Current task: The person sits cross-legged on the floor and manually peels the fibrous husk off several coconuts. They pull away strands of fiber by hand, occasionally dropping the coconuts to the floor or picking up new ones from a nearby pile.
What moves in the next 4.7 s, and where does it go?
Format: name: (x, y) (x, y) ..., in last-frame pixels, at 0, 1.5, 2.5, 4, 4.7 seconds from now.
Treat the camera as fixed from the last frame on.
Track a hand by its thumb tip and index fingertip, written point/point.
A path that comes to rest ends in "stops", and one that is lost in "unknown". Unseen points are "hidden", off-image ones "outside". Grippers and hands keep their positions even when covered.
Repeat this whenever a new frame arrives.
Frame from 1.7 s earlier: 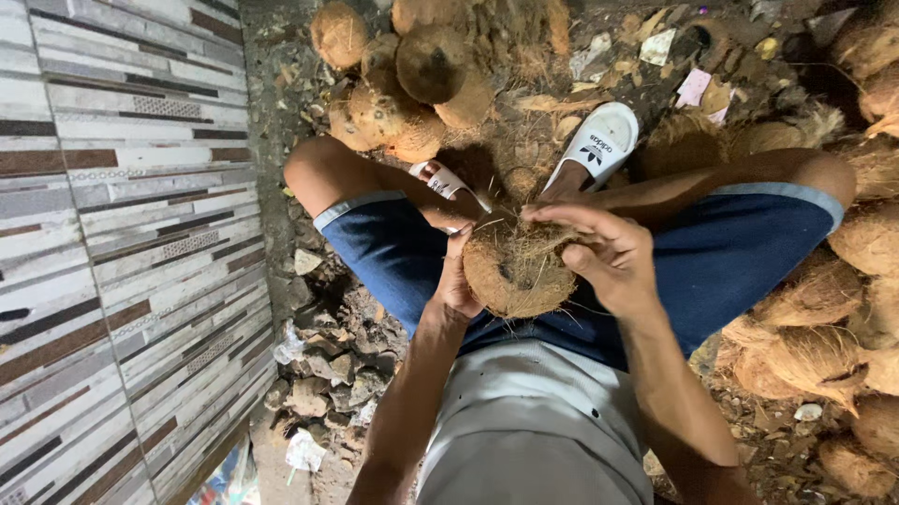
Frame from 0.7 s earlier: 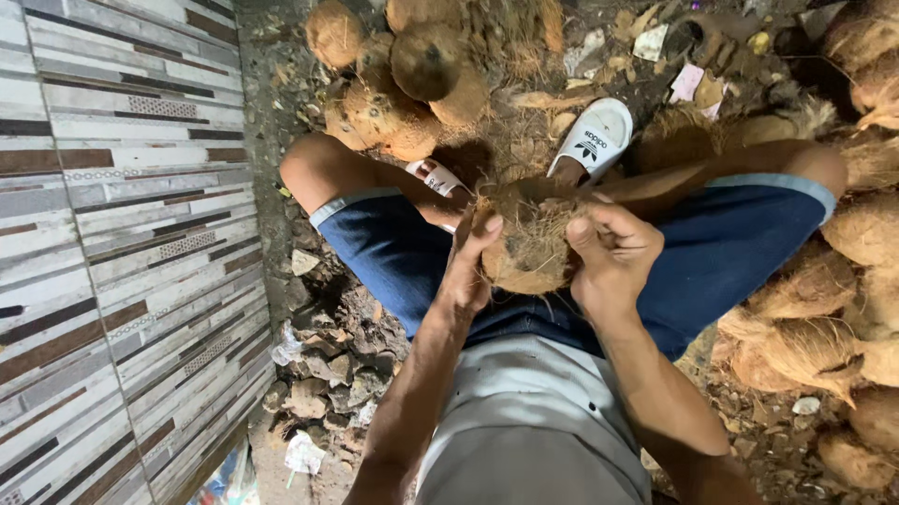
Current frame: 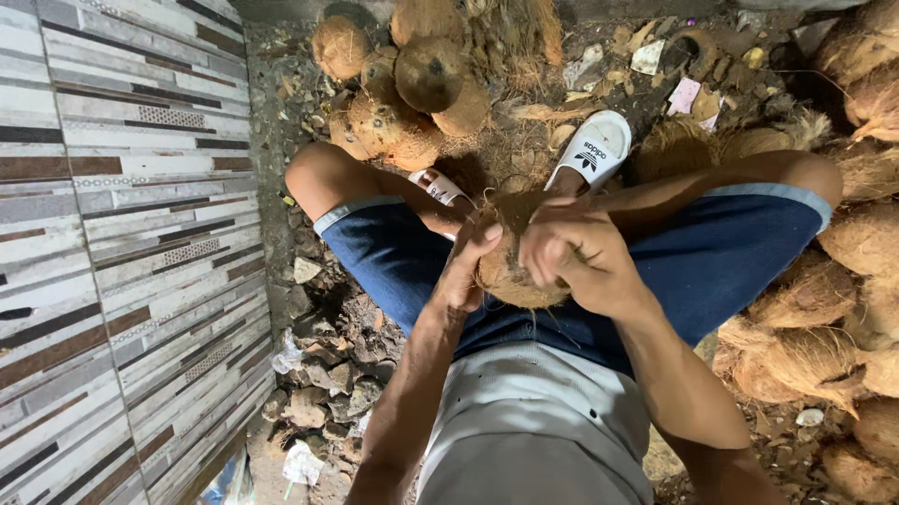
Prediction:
small tuft of coconut fiber: hidden hidden hidden (628, 260) (677, 201)
left hand: (505, 219)/(482, 204) (505, 220)/(499, 202) (477, 233)/(500, 225) (466, 232)/(490, 218) (459, 225)/(483, 230)
right hand: (549, 248)/(547, 294) (648, 185)/(632, 251) (584, 257)/(568, 219) (644, 267)/(616, 284) (711, 205)/(648, 241)

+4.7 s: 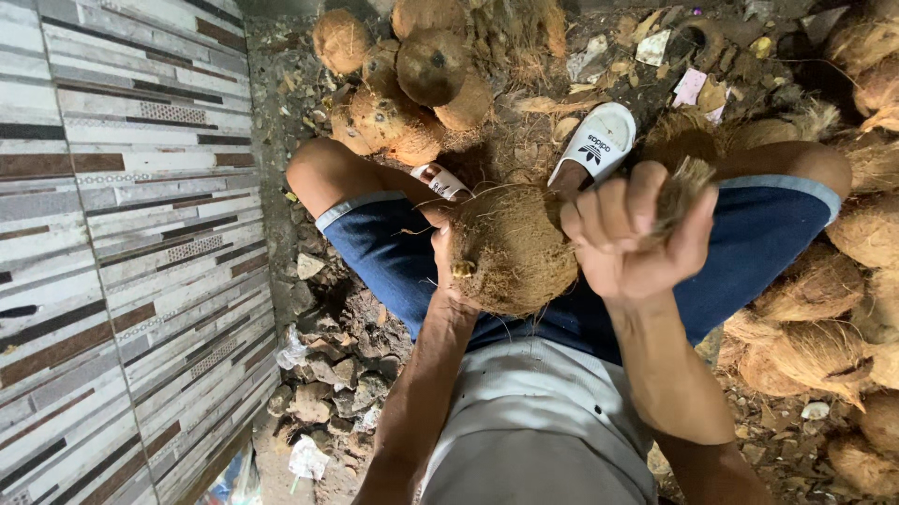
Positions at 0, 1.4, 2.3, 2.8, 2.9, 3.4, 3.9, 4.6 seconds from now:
round brown coconut: (513, 251) (491, 246) (527, 305) (535, 338) (537, 344) (514, 241) (496, 184) (470, 166)
small tuft of coconut fiber: (680, 194) hidden (530, 1) hidden hidden hidden hidden hidden
left hand: (461, 222)/(485, 227) (440, 224)/(448, 224) (472, 291)/(488, 273) unknown
right hand: (714, 198)/(651, 235) (555, 163)/(535, 161) (522, 38)/(523, 13) (464, 68)/(487, 6) (466, 72)/(488, 3) (494, 87)/(485, 130) (467, 164)/(488, 148) (450, 162)/(493, 133)

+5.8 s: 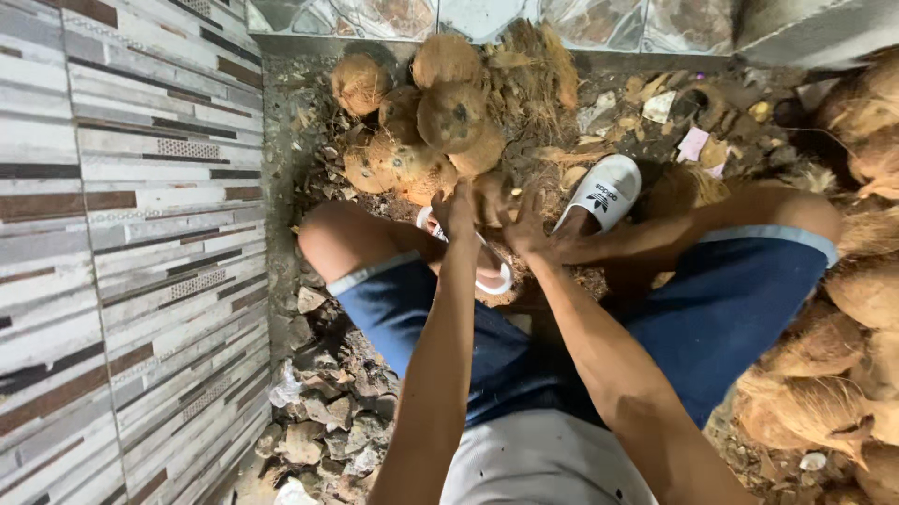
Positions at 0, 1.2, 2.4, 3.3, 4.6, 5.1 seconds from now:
shaggy coconut with pointed husk: (854, 107) (854, 107) (854, 107) (831, 117) (768, 128) (761, 85)
left hand: (464, 181)/(439, 193) (484, 184)/(483, 185) (773, 75)/(742, 79) (747, 72)/(720, 76) (813, 100)/(777, 85) (775, 84)/(761, 78)
right hand: (490, 208)/(527, 182) (711, 131)/(723, 64) (825, 65)/(807, 117) (840, 128)/(820, 133) (766, 164)/(813, 139) (779, 122)/(782, 110)

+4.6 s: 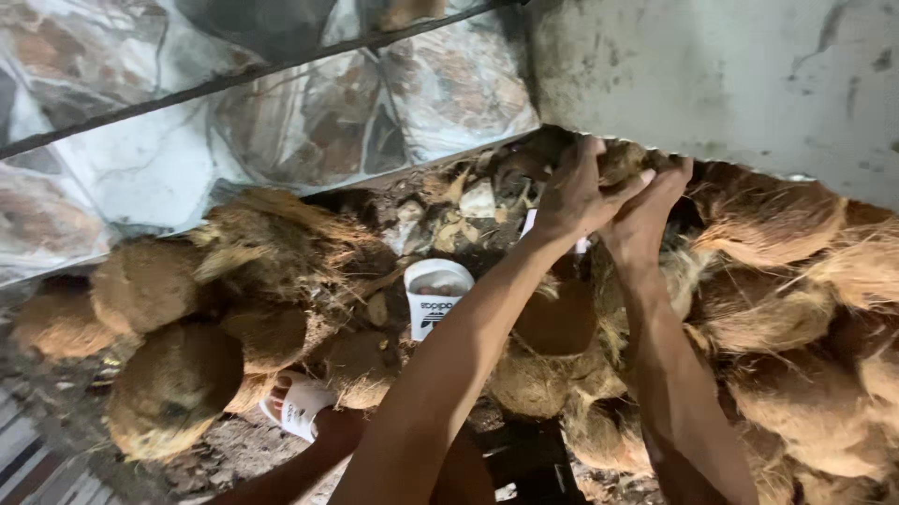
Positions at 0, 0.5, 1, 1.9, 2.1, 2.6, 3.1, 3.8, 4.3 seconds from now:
shaggy coconut with pointed husk: (627, 164) (580, 175) (435, 282) outside outside outside outside outside outside
left hand: (656, 185)/(611, 141) (574, 267)/(557, 247) outside/(472, 481) outside outside outside outside outside outside
right hand: (640, 192)/(685, 157) (626, 203)/(625, 183) (521, 348)/(503, 303) outside outside outside outside outside outside

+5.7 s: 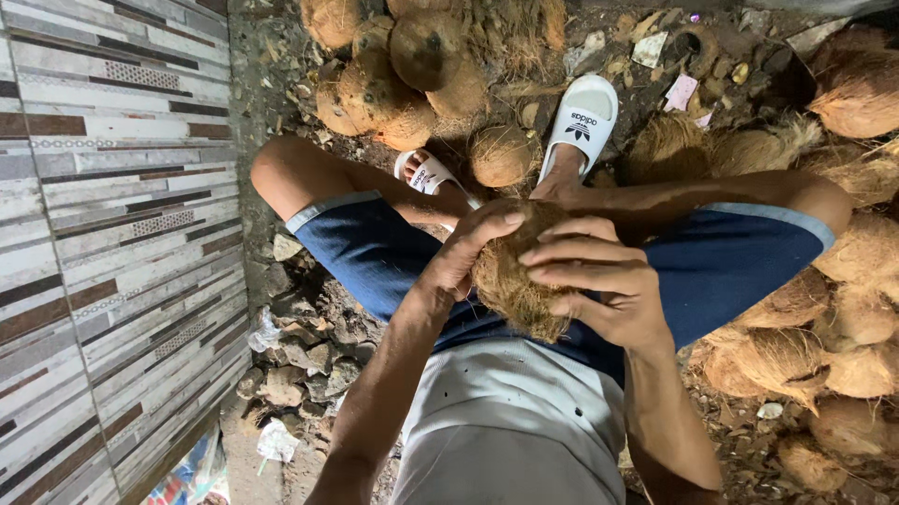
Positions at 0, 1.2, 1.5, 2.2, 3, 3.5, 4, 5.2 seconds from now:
shaggy coconut with pointed husk: (524, 269) (526, 261) (515, 258) (531, 263) (529, 236) (523, 240) (511, 228) (516, 238)
long bunch of coconut husk fiber: hidden hidden hidden hidden hidden (582, 273) hidden (620, 210)
left hand: (515, 220)/(528, 201) (513, 217)/(524, 208) (503, 210)/(510, 197) (511, 218)/(522, 203) (503, 212)/(495, 201) (491, 221)/(503, 213) (475, 207)/(489, 202) (486, 220)/(497, 210)
right hand: (543, 317)/(533, 282) (575, 240)/(552, 258) (541, 304)/(515, 273) (621, 211)/(586, 250) (575, 276)/(544, 264) (630, 220)/(598, 256) (550, 315)/(554, 244) (640, 221)/(590, 223)

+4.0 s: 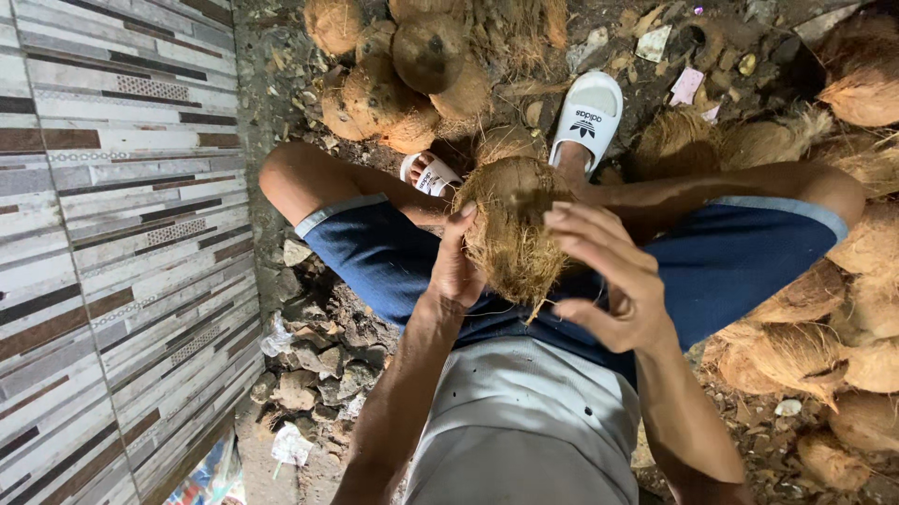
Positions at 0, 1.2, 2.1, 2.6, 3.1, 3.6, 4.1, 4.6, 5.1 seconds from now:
shaggy coconut with pointed husk: (515, 229) (521, 238) (518, 240) (504, 247) (510, 255) (501, 258) (497, 259) (500, 267) (493, 279)
long bunch of coconut husk fiber: hidden (624, 208) (665, 212) (613, 274) (696, 178) (700, 196) (717, 190) (687, 212) (730, 119)
left hand: (479, 208)/(493, 203) (490, 221)/(502, 211) (490, 226)/(505, 216) (470, 231)/(501, 223) (489, 223)/(529, 222) (467, 228)/(498, 227) (465, 238)/(501, 229) (464, 249)/(506, 232) (430, 269)/(496, 240)
right hand: (557, 314)/(558, 242) (644, 218)/(594, 221) (650, 205)/(605, 234) (548, 289)/(560, 231) (679, 168)/(649, 227) (662, 170)/(620, 228) (636, 204)/(582, 207) (650, 164)/(618, 206) (665, 97)/(647, 119)

